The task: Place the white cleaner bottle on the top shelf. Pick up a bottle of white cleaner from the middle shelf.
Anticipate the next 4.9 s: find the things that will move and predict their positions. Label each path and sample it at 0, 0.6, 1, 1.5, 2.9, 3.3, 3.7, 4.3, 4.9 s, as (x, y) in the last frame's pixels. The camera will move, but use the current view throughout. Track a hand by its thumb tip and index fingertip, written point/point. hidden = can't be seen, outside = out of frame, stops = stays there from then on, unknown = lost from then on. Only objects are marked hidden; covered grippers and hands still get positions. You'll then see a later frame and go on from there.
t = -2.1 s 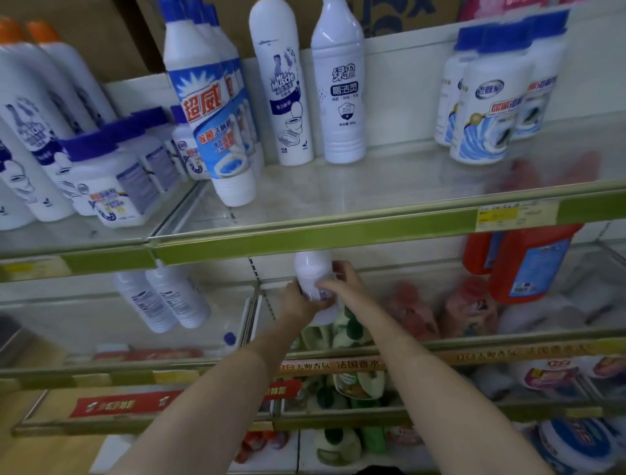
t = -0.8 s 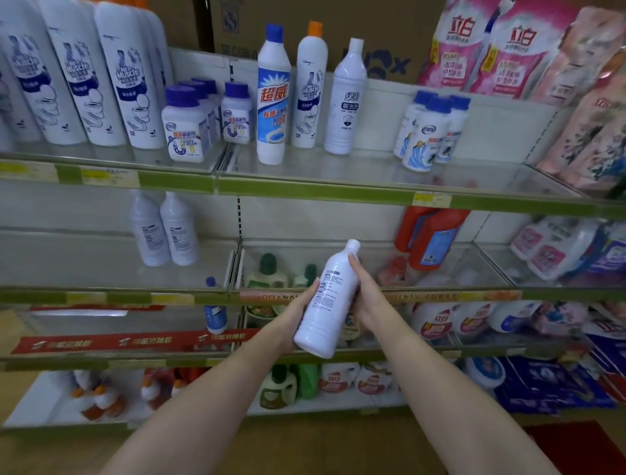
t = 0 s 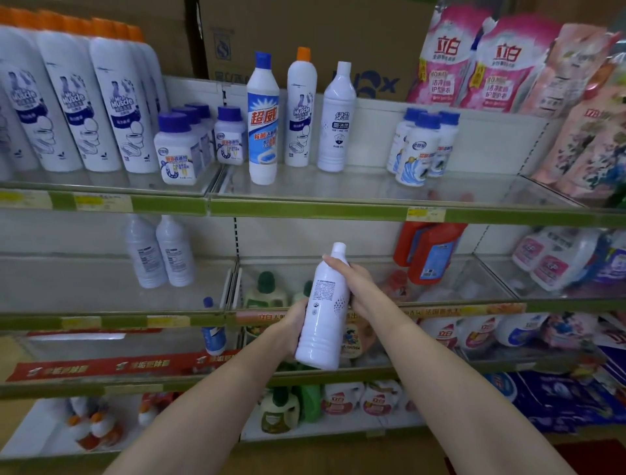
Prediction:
white cleaner bottle with white cap: (326, 309) (316, 298) (328, 251) (352, 137) (371, 125) stops
left hand: (323, 296)/(332, 320) (313, 286)/(322, 309) (312, 248)/(330, 267) (324, 127)/(340, 147) (370, 149)/(360, 159) (362, 160)/(361, 161) (351, 162)/(349, 166) (274, 255)/(272, 255) (163, 288)/(166, 288)
right hand: (319, 261)/(326, 271) (307, 250)/(315, 258) (312, 204)/(328, 208) (346, 80)/(359, 81) (364, 91)/(386, 89) (362, 92)/(385, 91) (380, 132)/(380, 135) (298, 256)/(300, 260) (217, 278)/(217, 275)

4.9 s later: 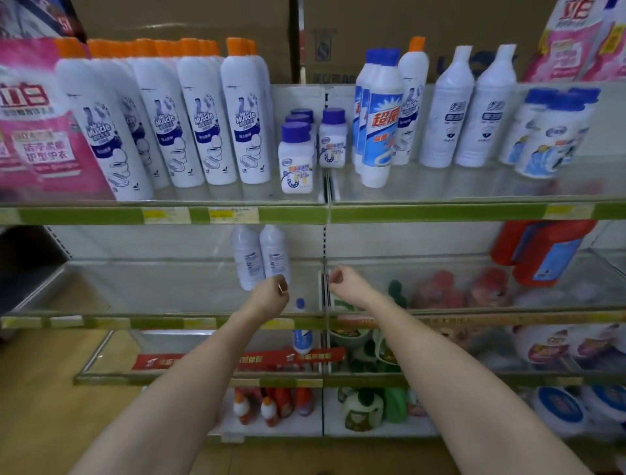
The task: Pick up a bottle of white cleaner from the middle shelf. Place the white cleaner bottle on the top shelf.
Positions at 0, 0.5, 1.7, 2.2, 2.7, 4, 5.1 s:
white cleaner bottle with white cap: (276, 255) (276, 255) (287, 270) (334, 329) (399, 371) (492, 373) (488, 334)
left hand: (281, 294)/(282, 294) (267, 273)/(263, 261) (271, 276)/(263, 269) (342, 306)/(338, 294) (421, 311)/(402, 326) (515, 326)/(493, 321) (492, 276)/(483, 280)
right hand: (330, 285)/(328, 281) (292, 273)/(296, 262) (274, 285)/(297, 266) (320, 338)/(345, 311) (390, 383)/(400, 348) (470, 410)/(461, 363) (462, 366)/(468, 319)

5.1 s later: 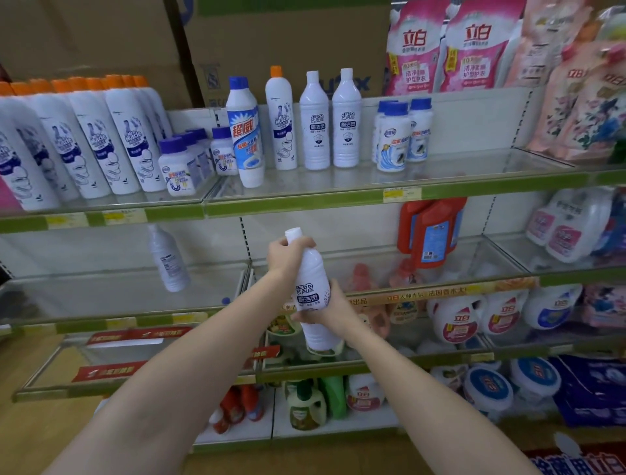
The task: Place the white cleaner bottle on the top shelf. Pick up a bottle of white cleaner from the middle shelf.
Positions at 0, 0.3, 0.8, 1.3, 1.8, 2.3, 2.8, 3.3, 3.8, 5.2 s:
white cleaner bottle with white cap: (312, 292) (314, 240) (322, 133) (319, 130) (315, 128) stops
white cleaner bottle with white cap: (168, 260) (168, 260) (168, 260) (168, 260) (168, 260) (168, 260) (168, 260) (168, 260) (168, 260) (157, 270)
left hand: (314, 245)/(308, 249) (323, 195)/(315, 203) (332, 74)/(319, 99) (325, 82)/(321, 94) (320, 82)/(313, 91) (320, 100)/(299, 109) (247, 177)/(239, 188) (116, 276)/(105, 287) (101, 287)/(100, 290) (163, 259)/(142, 255)
right hand: (286, 318)/(314, 286) (294, 269)/(318, 243) (303, 162)/(327, 139) (307, 154)/(328, 142) (302, 146)/(325, 144) (315, 155)/(326, 157) (300, 195)/(305, 195) (195, 273)/(195, 273) (157, 296)/(157, 293) (168, 288)/(181, 282)

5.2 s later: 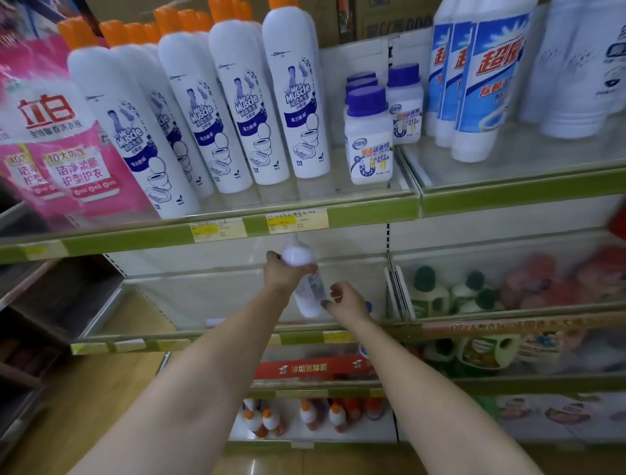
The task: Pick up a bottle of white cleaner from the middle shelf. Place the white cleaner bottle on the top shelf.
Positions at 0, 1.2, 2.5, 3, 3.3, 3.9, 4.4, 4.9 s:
white cleaner bottle with white cap: (305, 279) (441, 415) outside outside outside outside (617, 52) (602, 53)
left hand: (317, 267)/(286, 260) (440, 344)/(408, 347) outside outside outside outside outside outside
right hand: (322, 302)/(332, 291) (424, 460)/(430, 436) outside outside outside outside outside outside

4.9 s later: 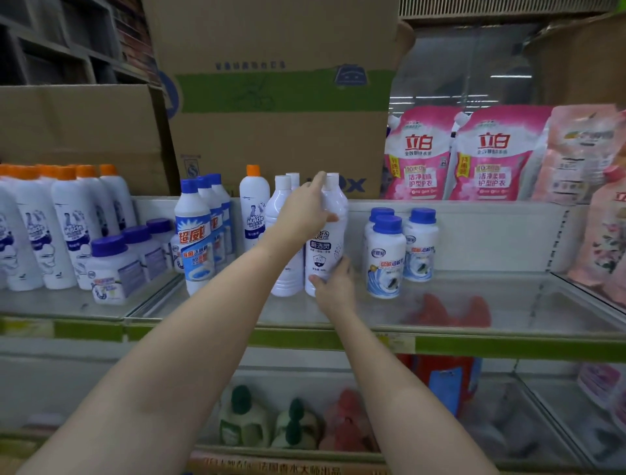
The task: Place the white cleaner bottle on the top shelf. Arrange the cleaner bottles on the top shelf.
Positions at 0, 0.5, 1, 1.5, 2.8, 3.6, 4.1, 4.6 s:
white bottle with orange cap: (254, 211) (254, 211) (254, 211) (254, 211) (254, 211) (254, 211) (246, 221) (223, 213)
left hand: (336, 215)/(323, 174) (310, 230)/(318, 205) (245, 288)/(249, 284) (103, 385)/(117, 380) (171, 229)/(180, 230) (213, 171)/(221, 166) (210, 174)/(215, 177) (186, 164)/(195, 163)
right hand: (312, 277)/(337, 259) (323, 282)/(345, 261) (303, 302)/(304, 296) (209, 400)/(210, 398) (232, 253)/(231, 251) (244, 182)/(249, 158) (230, 174)/(240, 168) (211, 125)/(223, 128)

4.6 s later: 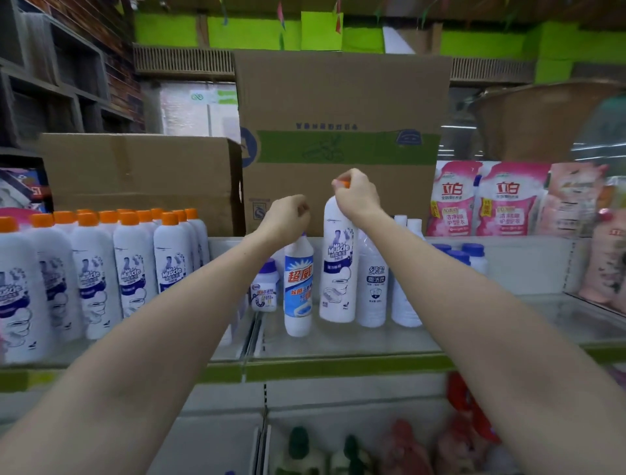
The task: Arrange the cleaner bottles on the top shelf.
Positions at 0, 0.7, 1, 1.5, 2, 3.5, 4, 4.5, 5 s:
white bottle with orange cap: (339, 253) (160, 288) (109, 285) (86, 284) (72, 283) (66, 283) (79, 278) stops
white bottle with orange cap: (20, 292) (20, 292) (20, 292) (20, 289) (31, 285) (24, 287) (23, 281) stops
left hand: (305, 211)/(308, 209) (151, 259)/(148, 251) (94, 250)/(85, 235) (34, 243)/(19, 219) (27, 277)/(29, 223) (21, 283)/(22, 219) (32, 278)/(33, 273) (78, 333)/(72, 345) (76, 337)/(79, 344)
right hand: (336, 180)/(338, 181) (142, 214)/(157, 213) (83, 214)/(96, 214) (64, 217)/(78, 217) (56, 261)/(68, 212) (57, 282)/(78, 221) (119, 316)/(122, 314) (142, 331)/(145, 327) (118, 333)/(126, 324)

